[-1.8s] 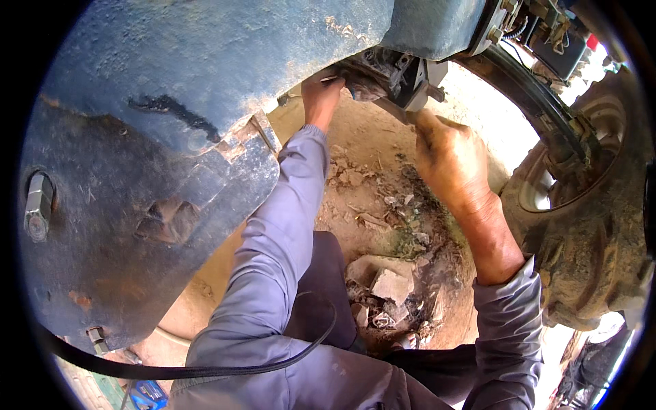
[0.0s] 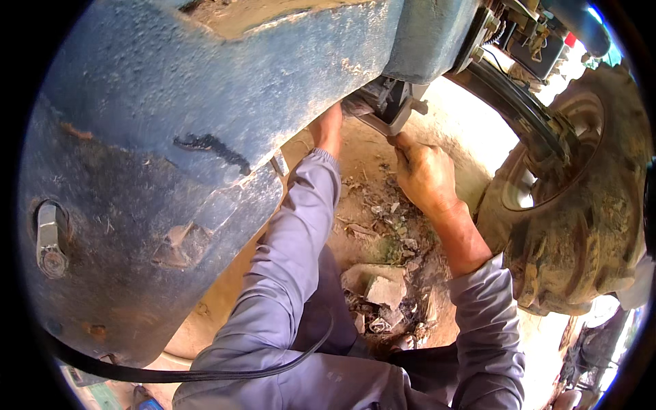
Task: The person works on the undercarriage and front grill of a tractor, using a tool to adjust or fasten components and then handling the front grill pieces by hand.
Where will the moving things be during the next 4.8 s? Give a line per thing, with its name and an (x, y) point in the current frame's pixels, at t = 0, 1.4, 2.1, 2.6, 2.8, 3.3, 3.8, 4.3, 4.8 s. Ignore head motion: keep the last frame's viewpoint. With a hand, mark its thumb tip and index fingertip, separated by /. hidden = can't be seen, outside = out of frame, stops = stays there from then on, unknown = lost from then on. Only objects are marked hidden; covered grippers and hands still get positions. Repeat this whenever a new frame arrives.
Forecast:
long thin screwdriver: (393, 139) (390, 139) (375, 122) (391, 111) (395, 118) (400, 124) (382, 132) (383, 145) (385, 139)
left hand: (334, 93)/(332, 101) (325, 89)/(327, 89) (332, 94)/(338, 98) (337, 92)/(347, 97) (335, 93)/(341, 96) (338, 95)/(344, 95) (331, 93)/(340, 94) (339, 88)/(348, 98) (340, 91)/(347, 98)
right hand: (403, 155)/(395, 143) (400, 162)/(396, 151) (392, 147)/(384, 135) (398, 131)/(391, 121) (405, 130)/(399, 122) (406, 135)/(403, 128) (390, 150)/(390, 143) (405, 181)/(393, 149) (405, 166)/(397, 150)

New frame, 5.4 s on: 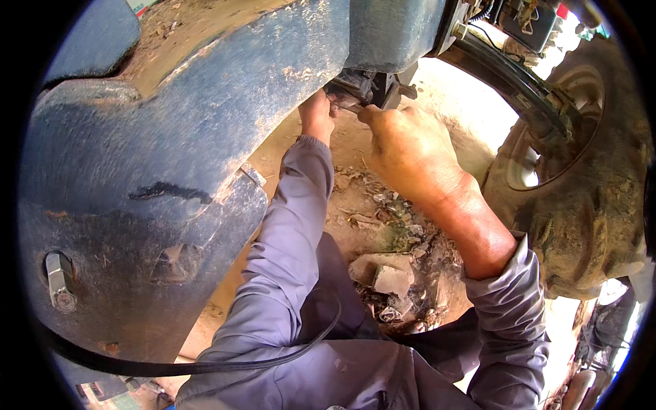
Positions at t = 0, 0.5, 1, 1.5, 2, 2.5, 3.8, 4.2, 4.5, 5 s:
long thin screwdriver: (362, 114) (343, 100) (363, 103) (371, 98) (374, 107) (373, 123) (378, 144) (392, 130) (386, 120) (378, 112)
left hand: (321, 80)/(326, 83) (322, 80)/(328, 88) (328, 85)/(335, 92) (337, 85)/(346, 89) (338, 83)/(352, 89) (308, 80)/(340, 81) (334, 96)/(344, 95) (346, 90)/(352, 93) (341, 90)/(344, 87) (336, 90)/(340, 84)
right hand: (385, 136)/(369, 119) (370, 125)/(367, 122) (390, 123)/(380, 118) (391, 107)/(383, 102) (391, 123)/(379, 111) (387, 138)/(374, 123) (397, 171)/(387, 152) (407, 148)/(397, 136) (405, 136)/(395, 126) (402, 128)/(389, 115)

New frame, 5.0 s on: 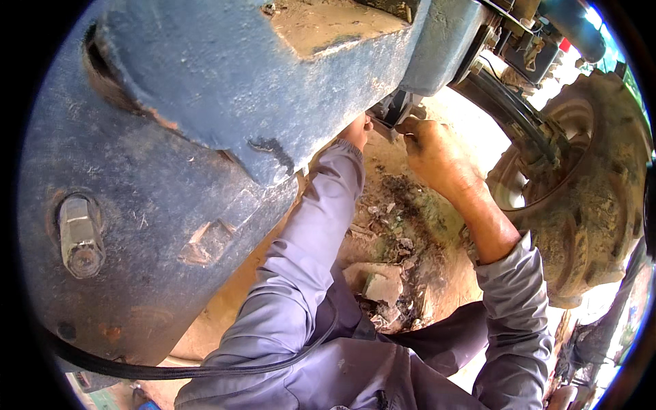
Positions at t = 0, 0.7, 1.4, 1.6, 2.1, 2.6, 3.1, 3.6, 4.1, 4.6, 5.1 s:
long thin screwdriver: (397, 127) (401, 147) (414, 146) (395, 160) (396, 161) (393, 157) (388, 166) (405, 153) (415, 153) (417, 153) (407, 144)
left hand: (350, 102)/(354, 96) (346, 108)/(354, 112) (362, 107)/(368, 108) (349, 107)/(358, 112) (349, 108)/(357, 112) (352, 108)/(356, 112) (343, 112)/(346, 120) (342, 109)/(342, 108) (350, 103)/(346, 98) (348, 101)/(341, 98) (343, 102)/(342, 100)
right hand: (417, 144)/(406, 131) (413, 167)/(406, 152) (427, 171)/(418, 153) (411, 184)/(401, 164) (410, 186)/(404, 170) (407, 182)/(399, 164) (406, 196)/(393, 171) (417, 178)/(407, 157) (425, 173)/(417, 155) (429, 172)/(421, 158) (418, 163)/(412, 148)

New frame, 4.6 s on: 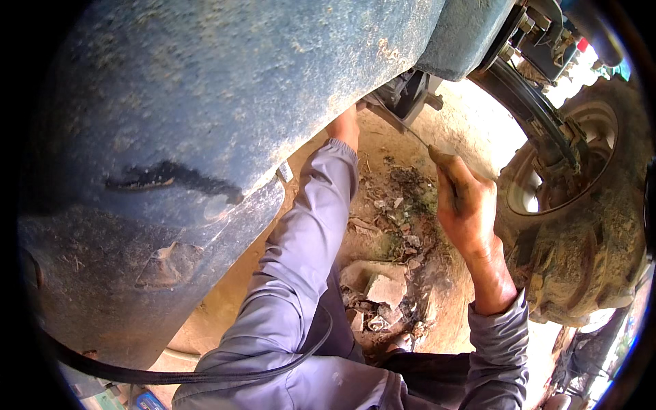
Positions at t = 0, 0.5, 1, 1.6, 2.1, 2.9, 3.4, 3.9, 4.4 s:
long thin screwdriver: (429, 149) (418, 137) (400, 138) (406, 111) (403, 123) (416, 114) (404, 115) (397, 109) (430, 144)
left hand: (351, 86)/(343, 83) (345, 87)/(345, 84) (338, 80)/(346, 85) (335, 75)/(345, 85) (345, 88)/(352, 97) (349, 82)/(360, 94) (347, 76)/(354, 90) (345, 79)/(354, 93) (341, 82)/(351, 98)
right hand: (442, 172)/(434, 154) (430, 160)/(423, 142) (424, 167)/(413, 150) (427, 134)/(411, 117) (424, 148)/(409, 132) (431, 130)/(418, 116) (418, 128)/(406, 119) (405, 120)/(406, 118) (437, 164)/(432, 150)

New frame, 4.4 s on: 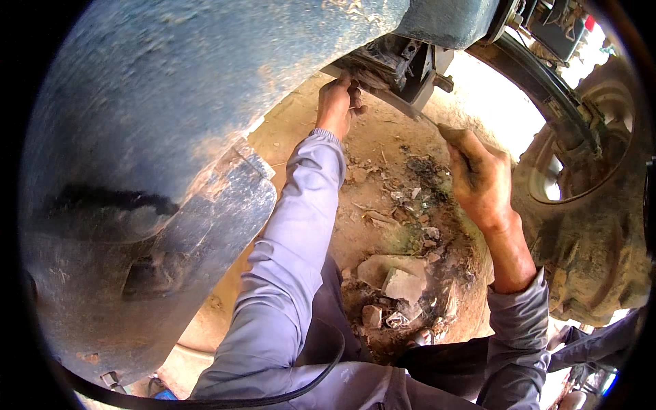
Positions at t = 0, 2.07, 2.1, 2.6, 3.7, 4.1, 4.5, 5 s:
long thin screwdriver: (439, 127) (423, 108) (422, 107) (425, 94) (406, 102) (432, 128) (423, 114) (419, 102)
left hand: (343, 70)/(355, 85) (362, 72)/(369, 76) (363, 72)/(369, 76) (361, 75)/(369, 76) (331, 53)/(344, 59) (360, 75)/(368, 84) (358, 72)/(366, 76) (364, 67)/(369, 77)
right hand: (449, 149)/(441, 133) (446, 128)/(430, 114) (446, 125)/(431, 112) (448, 114)/(432, 102) (428, 129)/(422, 119) (449, 159)/(445, 143) (451, 144)/(440, 127) (446, 129)/(432, 111)

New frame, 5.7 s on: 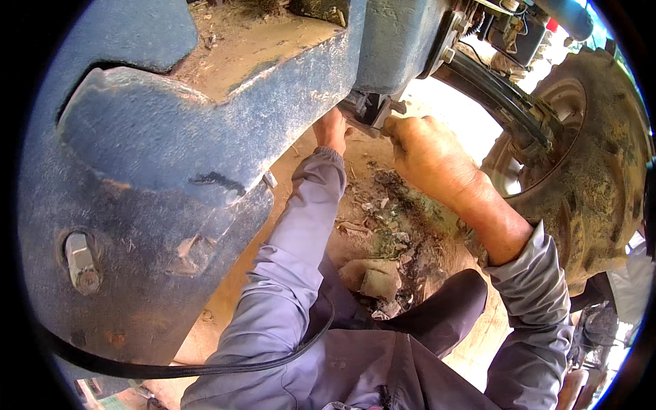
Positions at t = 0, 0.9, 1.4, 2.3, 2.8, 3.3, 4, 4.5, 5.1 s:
long thin screwdriver: (382, 130) (392, 147) (398, 142) (386, 150) (406, 150) (385, 137) (409, 147) (392, 155) (407, 167)
left hand: (333, 102)/(340, 107) (330, 109)/(336, 111) (332, 110)/(343, 114) (326, 114)/(334, 114) (352, 108)/(356, 115) (323, 103)/(331, 111) (330, 107)/(329, 105) (325, 108)/(329, 111) (339, 113)/(349, 113)
right hand: (404, 147)/(391, 135) (409, 161)/(400, 153) (412, 156)/(403, 146) (403, 163)/(395, 159) (420, 161)/(413, 152) (401, 153)/(393, 140) (415, 151)/(409, 146) (402, 168)/(394, 155) (420, 185)/(410, 169)

